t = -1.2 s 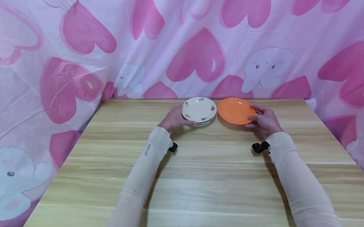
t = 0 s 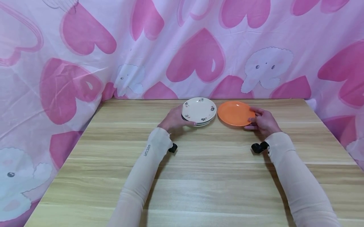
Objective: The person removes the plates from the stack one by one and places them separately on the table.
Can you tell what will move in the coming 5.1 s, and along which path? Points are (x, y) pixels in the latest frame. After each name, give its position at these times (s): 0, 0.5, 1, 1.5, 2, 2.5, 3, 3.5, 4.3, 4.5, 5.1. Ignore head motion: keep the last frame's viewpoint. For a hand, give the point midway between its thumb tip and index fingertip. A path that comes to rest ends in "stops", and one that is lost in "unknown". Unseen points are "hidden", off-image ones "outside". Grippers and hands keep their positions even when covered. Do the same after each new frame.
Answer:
right hand: (252, 114) (252, 114) (256, 109) (255, 104) (244, 104) (233, 107) (226, 107) (220, 107) (215, 108) (215, 108) (213, 110)

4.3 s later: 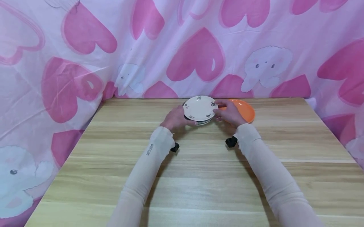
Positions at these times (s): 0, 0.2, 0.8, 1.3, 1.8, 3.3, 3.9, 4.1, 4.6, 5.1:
white plate with small flowers: (200, 108) (201, 108) (201, 108) (201, 108) (202, 108) (206, 109) (208, 111) (209, 112) (212, 113) (214, 114)
right hand: (215, 107) (214, 107) (213, 108) (213, 108) (216, 107) (221, 107) (223, 108) (224, 109) (226, 109) (228, 109)

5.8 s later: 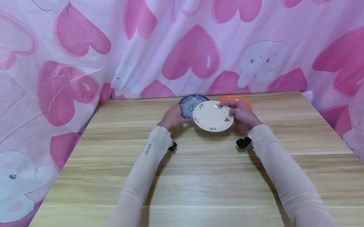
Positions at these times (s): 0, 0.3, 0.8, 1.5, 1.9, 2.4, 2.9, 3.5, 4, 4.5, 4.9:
white plate with small flowers: (213, 116) (214, 119) (216, 123) (225, 128) (229, 130) (233, 131) (237, 133) (241, 135) (243, 137) (244, 138) (245, 140)
right hand: (226, 109) (227, 111) (228, 114) (235, 117) (240, 119) (243, 121) (247, 124) (251, 127) (253, 130) (255, 132) (256, 132)

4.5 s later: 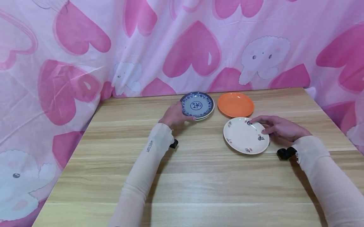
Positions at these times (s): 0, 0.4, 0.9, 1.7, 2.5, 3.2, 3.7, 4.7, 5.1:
right hand: (257, 129) (258, 129) (257, 131) (257, 131) (258, 130) (259, 125) (254, 116) (232, 102) (222, 102)

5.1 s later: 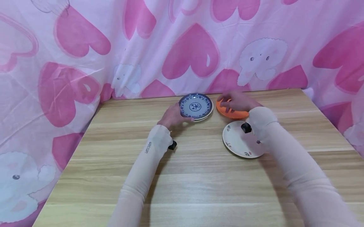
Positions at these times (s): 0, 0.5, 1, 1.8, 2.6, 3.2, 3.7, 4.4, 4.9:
blue patterned plate: (196, 107) (196, 107) (196, 107) (197, 106) (199, 106) (200, 106) (201, 107) (203, 114) (204, 117)
right hand: (221, 103) (214, 101) (213, 104) (211, 105) (211, 104) (212, 103) (213, 103) (215, 107) (217, 110)

